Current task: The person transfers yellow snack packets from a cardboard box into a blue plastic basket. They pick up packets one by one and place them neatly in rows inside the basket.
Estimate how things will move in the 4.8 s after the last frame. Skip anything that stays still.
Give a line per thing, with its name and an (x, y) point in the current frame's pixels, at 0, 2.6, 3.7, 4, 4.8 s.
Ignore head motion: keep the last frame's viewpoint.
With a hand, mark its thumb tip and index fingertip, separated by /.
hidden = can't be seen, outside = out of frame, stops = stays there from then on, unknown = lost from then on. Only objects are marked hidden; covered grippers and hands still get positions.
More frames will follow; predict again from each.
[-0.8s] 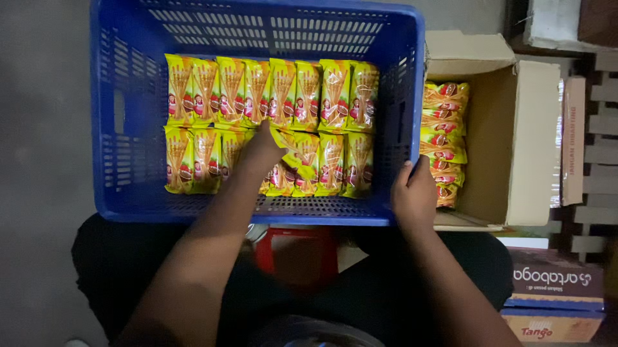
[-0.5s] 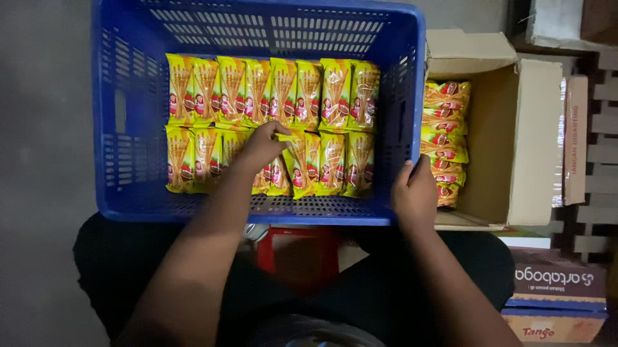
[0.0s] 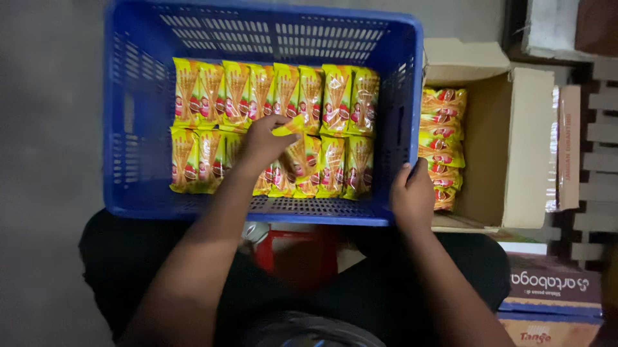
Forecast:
yellow snack packet: (295, 149) (473, 208) (430, 199) stops
left hand: (296, 141)/(289, 125) outside (321, 193)/(316, 202) stops
right hand: (409, 169)/(410, 172) (479, 235)/(483, 216) (419, 208)/(411, 192) (406, 195)/(432, 174) (403, 190)/(424, 169)

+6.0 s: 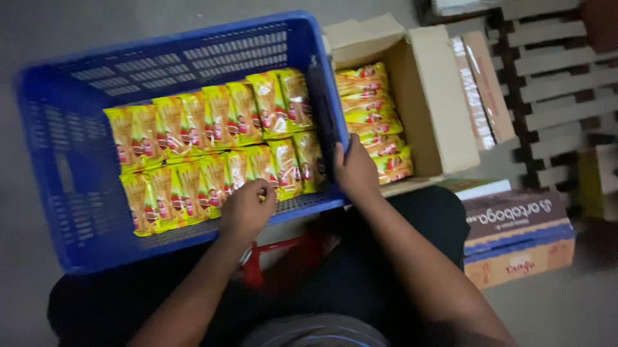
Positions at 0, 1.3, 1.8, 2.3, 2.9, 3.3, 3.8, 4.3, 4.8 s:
yellow snack packet: (268, 104) (268, 109) (272, 170) (283, 202) (389, 137) (374, 147) (378, 151) (379, 149) (383, 145)
left hand: (271, 195)/(271, 198) (272, 126)/(254, 129) (269, 190)/(261, 174) (280, 224)/(271, 204) (318, 226)/(306, 207) stops
right hand: (339, 149)/(349, 143) (342, 150)/(349, 156) (337, 147)/(346, 152) (325, 186)/(329, 162) (410, 160)/(405, 133) (373, 154)/(366, 143) (361, 146)/(374, 116) (345, 161)/(355, 135) (354, 137)/(349, 125)

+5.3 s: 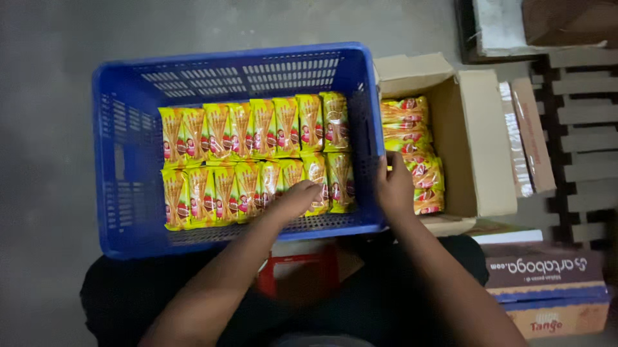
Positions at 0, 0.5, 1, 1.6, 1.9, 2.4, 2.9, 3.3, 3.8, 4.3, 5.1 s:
yellow snack packet: (316, 182) (318, 182) (322, 183) (317, 234) (377, 260) (462, 179) (409, 158) stops
left hand: (323, 189)/(321, 195) (341, 180)/(333, 189) (317, 179)/(303, 193) (296, 238)/(302, 235) (367, 275)/(365, 264) (319, 247)/(320, 229) (319, 247)/(313, 229) (320, 247)/(314, 230) (322, 246)/(315, 233) (321, 245)/(315, 231) (319, 194)/(319, 182)
right hand: (384, 160)/(382, 161) (385, 161)/(382, 167) (383, 160)/(381, 168) (370, 212)/(354, 197) (386, 271)/(385, 244) (470, 217)/(483, 192) (424, 163)/(419, 154) (382, 155)/(408, 138) (391, 156)/(403, 143) (384, 149)/(410, 134) (374, 168)/(378, 161)

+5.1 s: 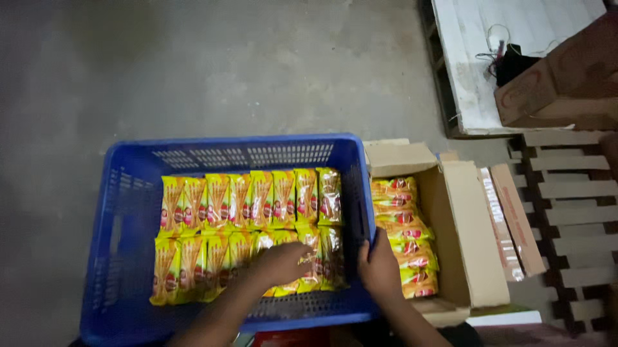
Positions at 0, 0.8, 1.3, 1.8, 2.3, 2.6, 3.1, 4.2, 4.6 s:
yellow snack packet: (329, 196) (329, 201) (315, 248) (323, 300) (410, 307) (419, 225) (400, 208) (396, 208) (400, 212)
left hand: (312, 269)/(312, 255) (333, 213)/(322, 207) (311, 261)/(305, 251) (318, 326)/(307, 300) outside/(327, 306) (327, 331)/(319, 308) (321, 327)/(315, 308) stops
right hand: (366, 247)/(370, 238) (366, 244)/(370, 235) (365, 244)/(370, 238) (359, 304)/(349, 285) (410, 321)/(413, 292) (417, 236)/(421, 219) (385, 206)/(379, 199) (368, 210)/(405, 197) (382, 228)/(393, 213)

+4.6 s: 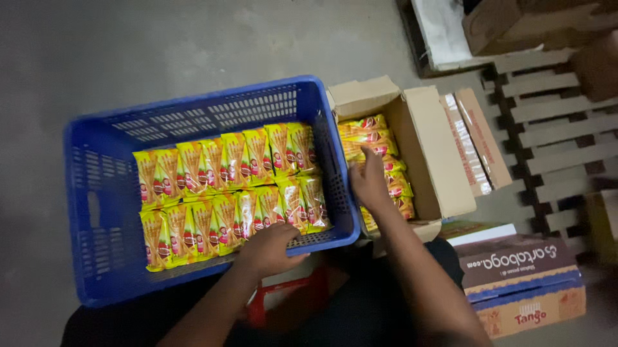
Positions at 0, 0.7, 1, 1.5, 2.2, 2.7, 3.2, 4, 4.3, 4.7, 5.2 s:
yellow snack packet: (155, 240) (155, 240) (155, 240) (155, 240) hidden hidden (121, 249) (249, 265) (314, 268) (399, 182) (366, 120)
left hand: (306, 260)/(299, 248) (274, 254)/(274, 250) (174, 235)/(184, 232) (172, 217)/(172, 221) (154, 200)/(150, 197) (167, 213)/(172, 209) (136, 208)/(137, 204) (241, 254)/(242, 236) (305, 256)/(308, 239) (327, 267)/(318, 234) (324, 264)/(317, 233)
right hand: (353, 165)/(363, 149) (338, 204)/(351, 194) (341, 202)/(358, 194) (362, 193)/(375, 179) (359, 194)/(364, 173) (370, 193)/(385, 183) (361, 196)/(375, 179) (294, 262)/(290, 232) (332, 274)/(329, 254) (411, 195)/(412, 181) (376, 135)/(358, 117)

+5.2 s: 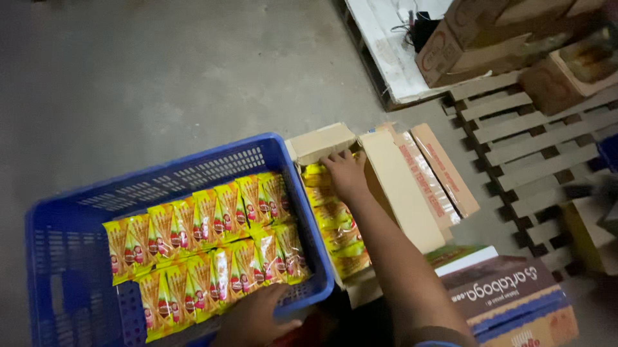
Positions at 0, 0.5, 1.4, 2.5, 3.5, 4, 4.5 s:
left hand: (301, 328)/(293, 292) (303, 329)/(294, 295) (304, 325)/(292, 295) (300, 326)/(288, 300) (277, 312)/(274, 315) (145, 284)/(148, 271) (142, 262)/(129, 262)
right hand: (343, 181)/(323, 166) (315, 183)/(318, 171) (325, 179)/(324, 171) (304, 177)/(341, 163) (313, 253)/(324, 240) (329, 235)/(340, 231) (345, 233)/(355, 235)

